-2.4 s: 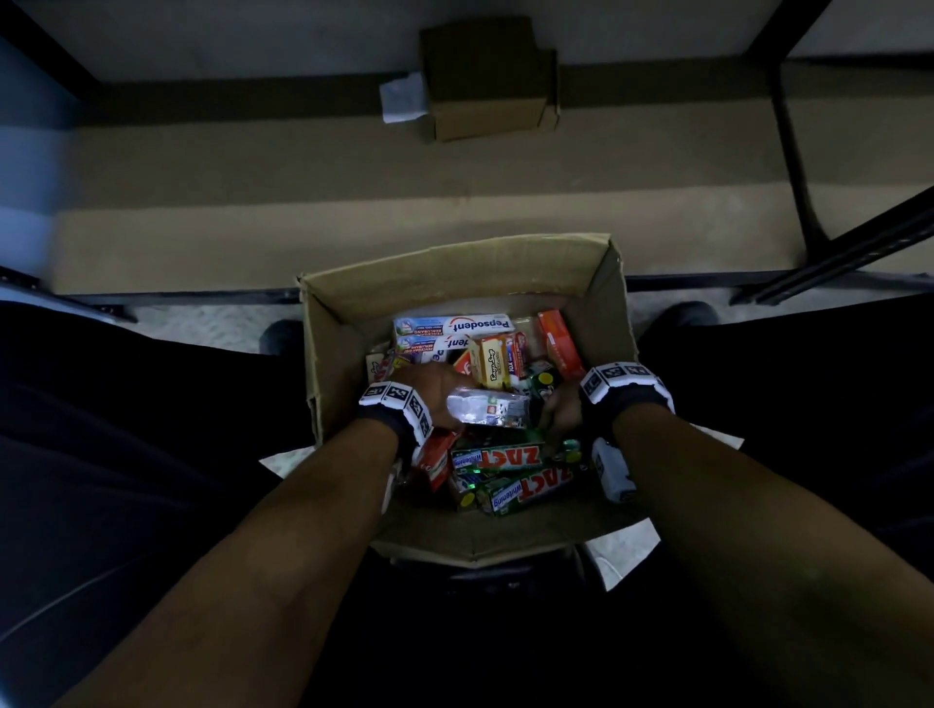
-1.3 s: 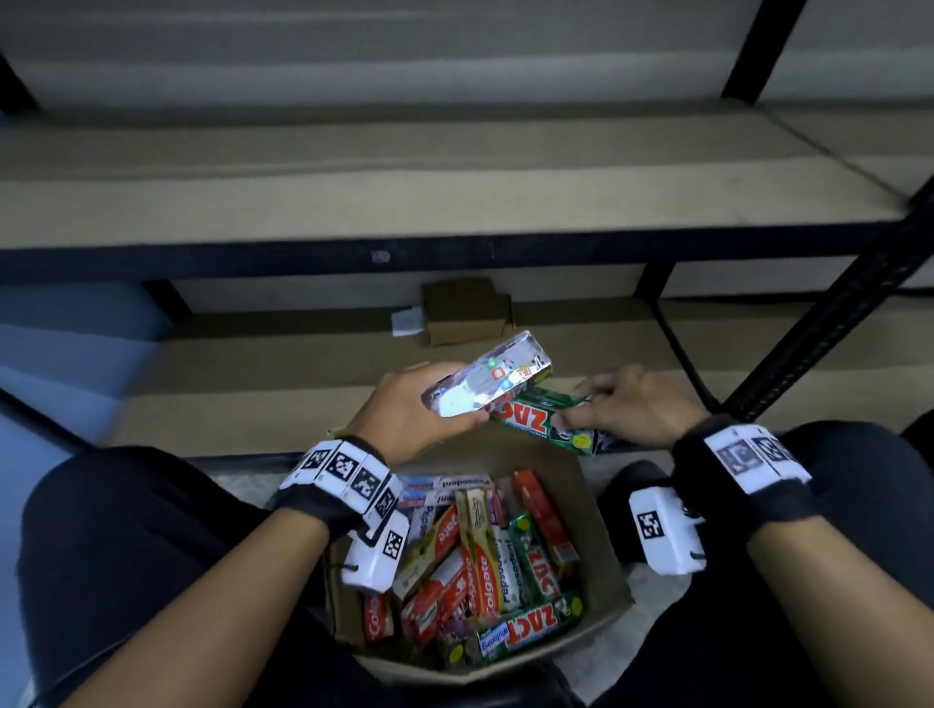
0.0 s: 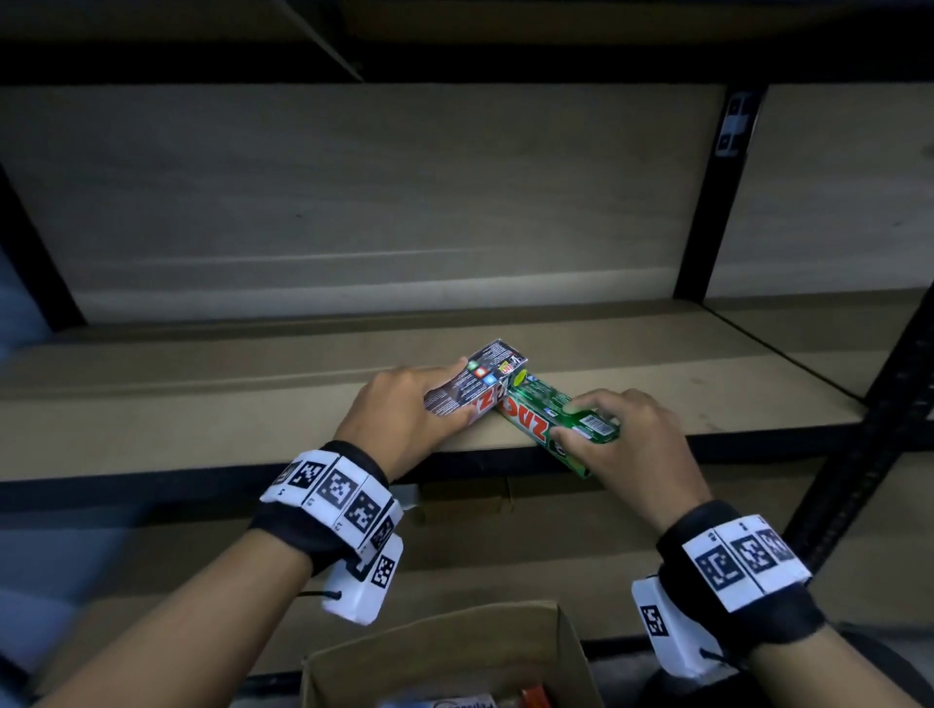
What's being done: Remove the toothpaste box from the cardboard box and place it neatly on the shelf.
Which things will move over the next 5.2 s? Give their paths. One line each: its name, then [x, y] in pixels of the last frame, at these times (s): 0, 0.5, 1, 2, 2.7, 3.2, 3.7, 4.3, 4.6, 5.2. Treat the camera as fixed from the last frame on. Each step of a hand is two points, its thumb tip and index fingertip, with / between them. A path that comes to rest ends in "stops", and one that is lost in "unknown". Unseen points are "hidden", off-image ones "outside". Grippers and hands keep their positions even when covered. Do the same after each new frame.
silver and black Zact toothpaste box: [476, 380] [456, 419] [457, 414] [507, 373] [506, 394] stops
green Zact toothpaste box: [552, 419] [539, 416] [535, 409] [544, 369] [547, 388] stops
left hand: [474, 406]/[465, 358] [475, 424]/[468, 375] [448, 486]/[468, 397] [520, 408]/[515, 358] [518, 489]/[522, 450] [464, 659]/[472, 617] outside/[474, 690] outside/[492, 707] outside outside
right hand: [556, 438]/[567, 413] [536, 481]/[534, 431] [548, 454]/[539, 418] [558, 399]/[546, 379] [564, 487]/[563, 452] [538, 658]/[523, 609] outside/[529, 676] outside outside outside

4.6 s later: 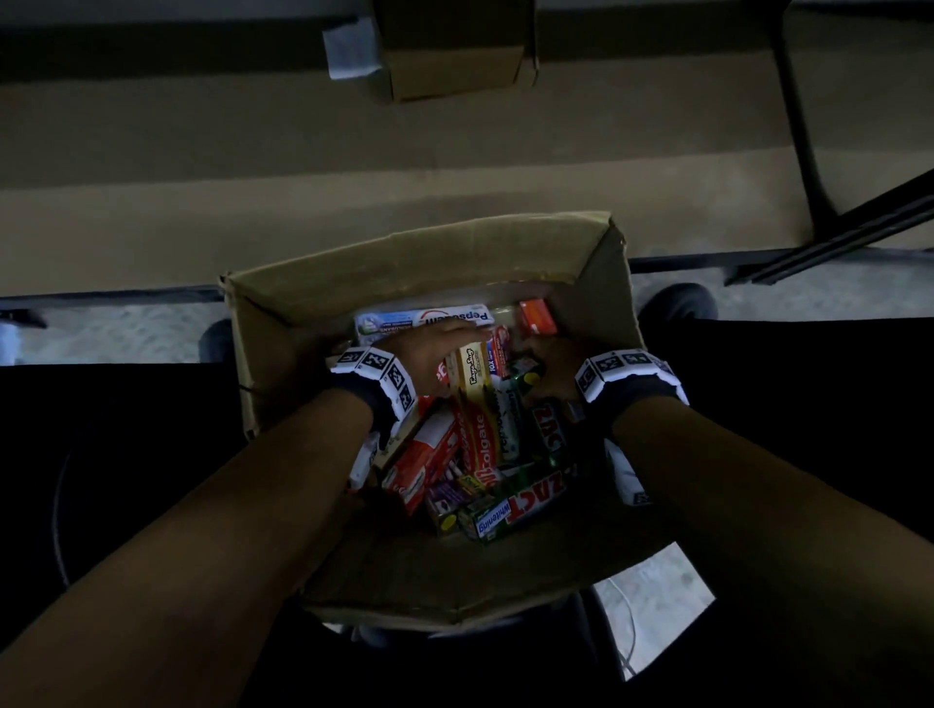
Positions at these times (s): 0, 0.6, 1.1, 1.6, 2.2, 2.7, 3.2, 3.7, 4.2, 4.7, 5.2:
red and gold Colgate toothpaste box: [474, 412] [475, 414] [471, 417] [475, 433] [480, 364] hidden hidden hidden hidden hidden hidden
green Zact toothpaste box: [543, 418] [536, 420] [532, 422] [534, 419] [549, 383] hidden hidden hidden hidden hidden hidden
left hand: [445, 392]/[488, 331] [456, 395]/[487, 340] [456, 400]/[481, 350] [466, 410]/[496, 365] [490, 356]/[516, 261] unknown
right hand: [519, 399]/[518, 347] [518, 398]/[515, 365] [515, 417]/[506, 375] [522, 402]/[512, 356] [538, 352]/[530, 292] unknown

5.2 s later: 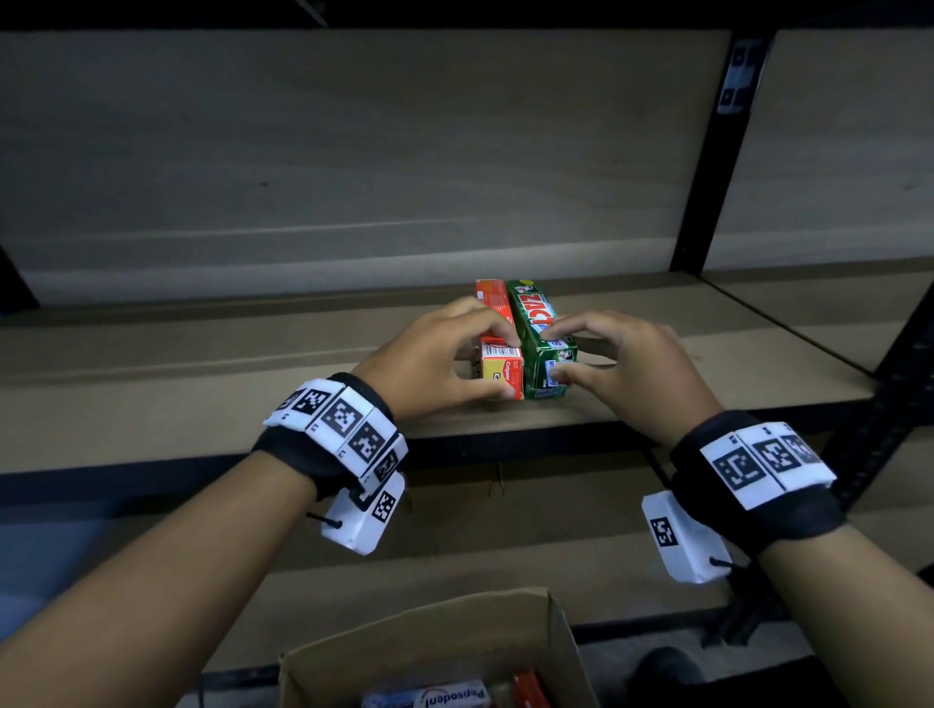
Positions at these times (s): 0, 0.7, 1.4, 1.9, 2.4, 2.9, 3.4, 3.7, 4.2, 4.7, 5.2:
red and gold Colgate toothpaste box: [498, 339] [496, 321] [498, 309] stops
green Zact toothpaste box: [539, 336] [533, 318] stops
white and red Pepsodent toothpaste box: outside outside outside outside outside outside outside outside outside outside [494, 700]
left hand: [512, 392]/[514, 345] [503, 364]/[514, 324] [492, 480]/[494, 441] [470, 661]/[466, 620] outside/[438, 696] outside outside outside outside outside/[450, 673] [457, 697]/[446, 598]
right hand: [552, 375]/[549, 337] [556, 361]/[542, 321] [555, 490]/[548, 469] [526, 662]/[522, 649] outside outside outside outside outside outside/[509, 707] [498, 654]/[514, 614]

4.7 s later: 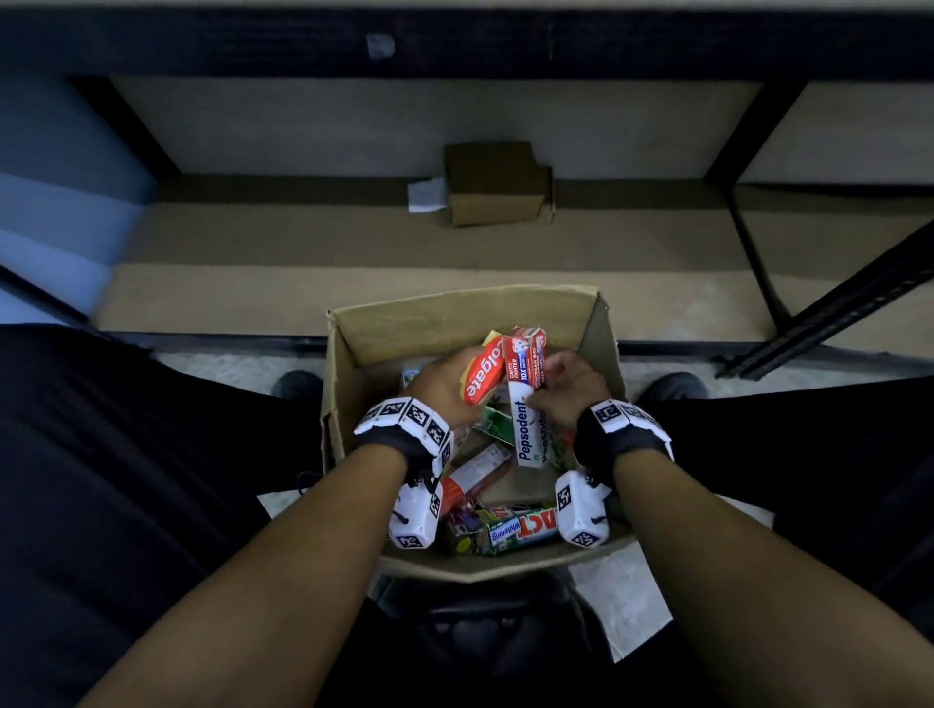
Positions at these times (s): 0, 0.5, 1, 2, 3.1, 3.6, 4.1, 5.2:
red and gold Colgate toothpaste box: [476, 382] [479, 328] [456, 212] outside outside outside outside outside
white and red Pepsodent toothpaste box: [527, 397] [549, 323] [566, 177] outside outside outside outside outside
left hand: [482, 415]/[487, 351] [501, 350]/[498, 265] [494, 235]/[467, 89] outside outside outside outside outside
right hand: [529, 403]/[539, 380] [548, 319]/[570, 287] [554, 166]/[599, 110] outside [523, 12]/outside outside outside outside

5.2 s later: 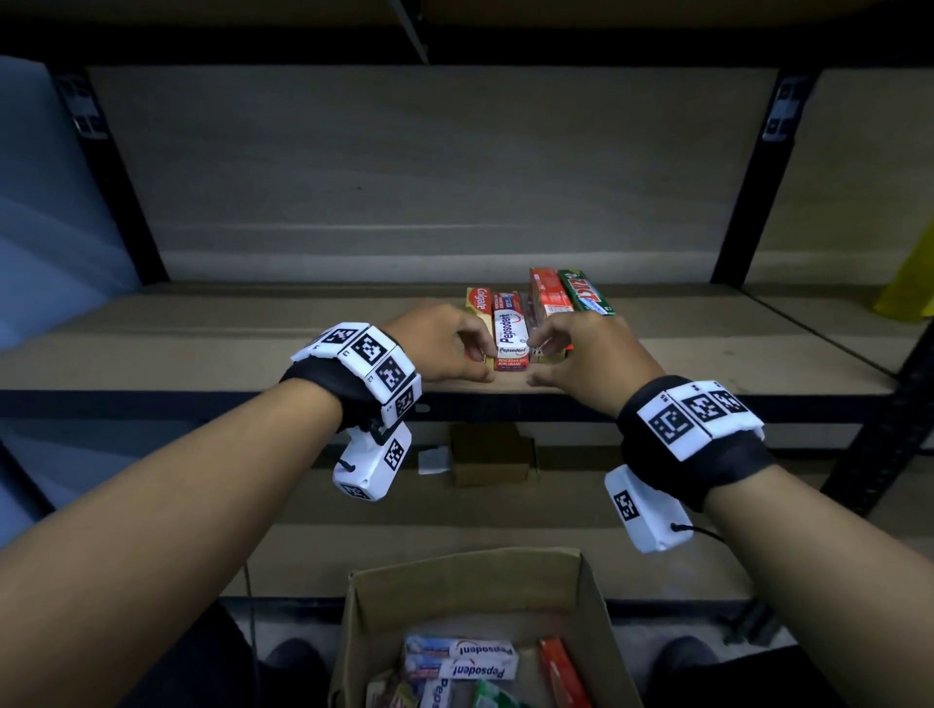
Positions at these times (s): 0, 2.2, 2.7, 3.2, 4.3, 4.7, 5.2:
red and gold Colgate toothpaste box: [479, 320] hidden hidden hidden [474, 351] stops
red and white toothpaste box: hidden hidden hidden outside [451, 621] [424, 551] [418, 423]
green Zact toothpaste box: hidden outside outside outside [515, 609] [488, 538] [486, 408]

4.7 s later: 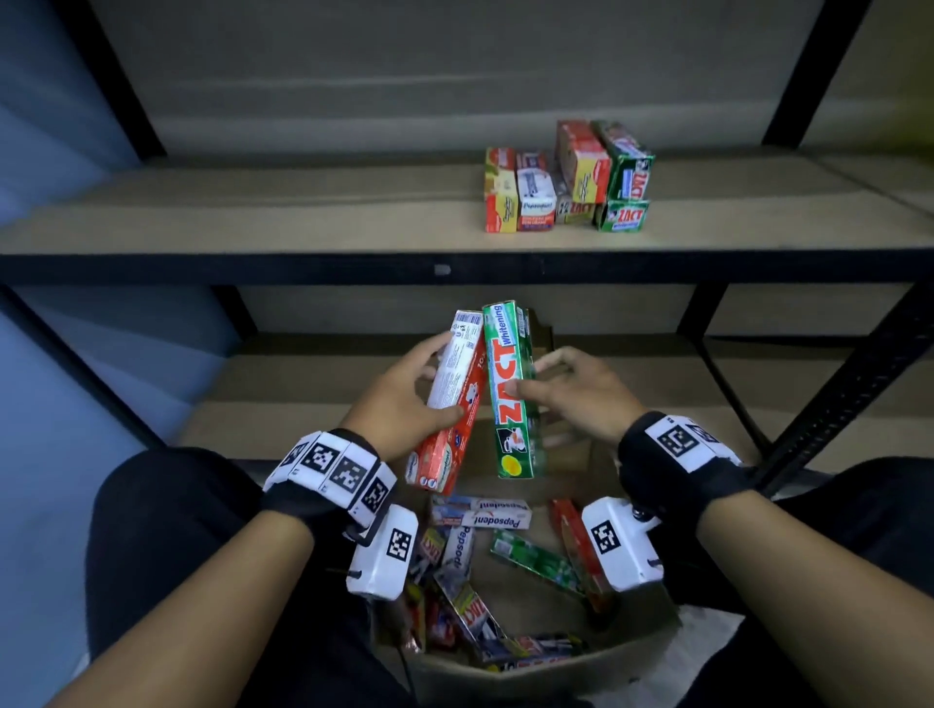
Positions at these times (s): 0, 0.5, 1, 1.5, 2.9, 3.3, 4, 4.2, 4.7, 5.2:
red and white toothpaste box: [450, 400] [447, 274] [473, 192] [496, 187] [496, 179] [503, 172] [510, 160] stops
green Zact toothpaste box: [511, 390] [515, 254] [553, 169] [557, 185] [547, 182] [540, 179] [545, 169] stops
left hand: [464, 410]/[453, 330] [463, 269]/[443, 181] [487, 171]/[475, 109] [518, 149]/[502, 131] [498, 200]/[508, 153] [507, 191]/[519, 146] [509, 183]/[523, 151] [517, 181]/[525, 161] [528, 316]/[533, 300] [527, 408]/[530, 398]
right hand: [507, 385]/[530, 372] [498, 241]/[536, 236] [517, 145]/[570, 148] [516, 136]/[558, 127] [557, 201]/[553, 173] [552, 192]/[548, 167] [576, 174]/[566, 159] [594, 184]/[585, 170] [595, 322]/[594, 309] [574, 411]/[570, 403]

